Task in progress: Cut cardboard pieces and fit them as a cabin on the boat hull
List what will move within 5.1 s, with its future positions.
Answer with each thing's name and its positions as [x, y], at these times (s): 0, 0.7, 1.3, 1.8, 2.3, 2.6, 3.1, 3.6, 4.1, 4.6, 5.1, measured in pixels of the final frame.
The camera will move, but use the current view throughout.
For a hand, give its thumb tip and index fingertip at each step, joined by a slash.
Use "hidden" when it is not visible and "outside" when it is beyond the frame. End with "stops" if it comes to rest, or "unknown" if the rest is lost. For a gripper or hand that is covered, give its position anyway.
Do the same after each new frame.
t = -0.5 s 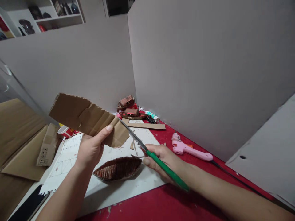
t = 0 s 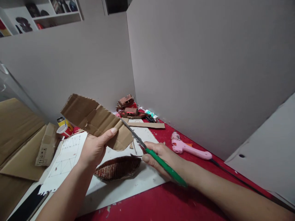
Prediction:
creased cardboard piece: [97, 122] [105, 125] [110, 128] [116, 137] [123, 146] [135, 152] [117, 158] [116, 159] [121, 160] stops
green and orange scissors: [150, 152] [149, 153] [148, 154] [148, 137] [151, 138] stops
left hand: [116, 127]/[111, 117] [120, 126]/[114, 116] [121, 128]/[119, 121] unknown
right hand: [139, 157]/[148, 159] [138, 159]/[146, 158] [136, 159]/[144, 161] [151, 139]/[153, 139] [151, 121]/[148, 132] [147, 152]/[142, 155] [124, 165]/[129, 164] [122, 165]/[125, 162] [123, 157]/[121, 144] [128, 133]/[133, 149] [124, 155]/[122, 152]

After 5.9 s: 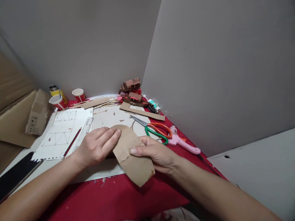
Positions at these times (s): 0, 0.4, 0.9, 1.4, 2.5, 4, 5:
creased cardboard piece: [129, 153] [132, 157] [134, 162] [134, 161] [117, 143] [117, 151] [117, 146]
cardboard boat hull: [113, 153] [113, 153] [113, 153] [113, 153] [113, 153] [127, 144] [116, 155]
left hand: [113, 142]/[122, 134] [121, 152]/[128, 139] [124, 159]/[131, 143] [124, 152]/[133, 139] [111, 139]/[119, 136] [117, 147]/[119, 140] [109, 144]/[114, 145]
right hand: [131, 151]/[125, 151] [131, 156]/[125, 155] [132, 163]/[126, 160] [134, 159]/[128, 159] [122, 149]/[123, 152] [125, 160]/[125, 164] [124, 153]/[127, 157]

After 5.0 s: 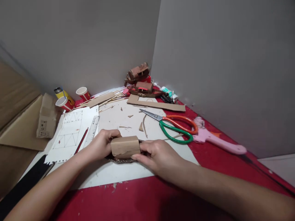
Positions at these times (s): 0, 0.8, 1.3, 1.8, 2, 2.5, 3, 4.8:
creased cardboard piece: [125, 147] [127, 149] [128, 150] [130, 151] [129, 152] [133, 138] [130, 144] [137, 163]
cardboard boat hull: [124, 159] [128, 161] [129, 161] [130, 164] [131, 165] [136, 152] [134, 157] [120, 147]
left hand: [116, 146]/[122, 146] [115, 147]/[119, 150] [117, 146]/[121, 148] [118, 147]/[120, 151] [117, 146]/[122, 145] [118, 154]/[119, 133] [125, 155]/[127, 152] [109, 178]/[126, 174]
right hand: [134, 156]/[139, 160] [142, 146]/[143, 140] [136, 147]/[129, 146] [136, 148]/[133, 151] [135, 148]/[134, 153] [142, 138]/[138, 142] [144, 143]/[138, 145] [142, 145]/[131, 141]

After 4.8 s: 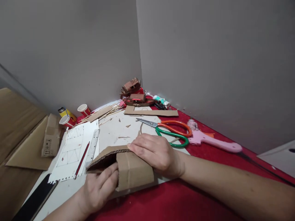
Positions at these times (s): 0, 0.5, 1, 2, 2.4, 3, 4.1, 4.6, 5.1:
creased cardboard piece: [134, 171] [130, 160] [126, 156] [125, 152] [124, 153] [125, 153] [129, 158] [130, 156] [124, 150]
cardboard boat hull: [118, 157] [132, 169] [132, 167] [140, 164] [137, 166] [134, 164] [132, 168] [132, 168] [110, 143]
left hand: [110, 190]/[124, 183] [122, 171]/[124, 167] [123, 168]/[124, 157] [124, 165]/[121, 155] [124, 165]/[122, 160] [120, 161]/[119, 167] [123, 171]/[126, 167] [122, 170]/[123, 164] [108, 165]/[114, 161]
right hand: [136, 152]/[127, 150] [138, 155]/[132, 159] [139, 154]/[135, 156] [146, 152]/[138, 148] [142, 153]/[138, 152] [142, 152]/[138, 153] [146, 153]/[143, 156] [143, 153]/[141, 156] [141, 128]/[139, 127]

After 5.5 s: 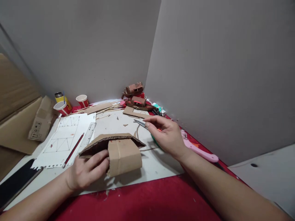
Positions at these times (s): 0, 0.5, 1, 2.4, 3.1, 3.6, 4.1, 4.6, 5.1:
creased cardboard piece: [124, 157] [118, 146] [119, 160] [111, 153] [116, 148] [119, 149] [122, 151] [129, 142] [139, 117]
cardboard boat hull: [113, 142] [126, 158] [125, 169] [118, 162] [122, 157] [124, 159] [124, 160] [127, 163] [105, 137]
left hand: [101, 167]/[109, 164] [113, 158]/[113, 150] [111, 162]/[112, 159] [108, 154]/[109, 143] [109, 153]/[111, 143] [109, 157]/[114, 145] [112, 160]/[115, 150] [110, 161]/[114, 152] [95, 141]/[95, 134]
right hand: [147, 123]/[143, 123] [142, 128]/[138, 129] [137, 139]/[133, 141] [138, 148]/[132, 150] [138, 152]/[131, 150] [135, 155]/[128, 149] [136, 149]/[131, 152] [141, 139]/[136, 141] [139, 129]/[145, 133]

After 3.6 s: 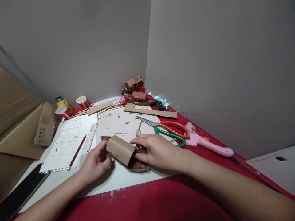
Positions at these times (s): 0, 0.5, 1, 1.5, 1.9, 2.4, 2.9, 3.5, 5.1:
creased cardboard piece: [120, 150] [123, 151] [128, 142] [137, 115] [130, 125] [123, 128] [119, 130] [116, 130] [105, 114]
cardboard boat hull: [126, 160] [127, 161] [129, 163] [105, 138] [88, 136] stops
painted model boat with cabin: [140, 98] [140, 98] [140, 98] [140, 98] [140, 98] [140, 98] [137, 97] [139, 91] [137, 132]
left hand: [111, 159]/[116, 146] [114, 162]/[117, 151] [112, 162]/[116, 153] [95, 143]/[95, 136] [108, 132]/[107, 125] [124, 121]/[124, 123] [117, 124]/[119, 130] [112, 123]/[115, 125] [108, 122]/[113, 121]
right hand: [137, 155]/[130, 148] [138, 148]/[133, 151] [141, 138]/[136, 141] [138, 128]/[145, 131] [138, 137]/[141, 140] [132, 136]/[139, 143] [139, 95]/[139, 92] [138, 95]/[139, 84] [164, 138]/[157, 144]

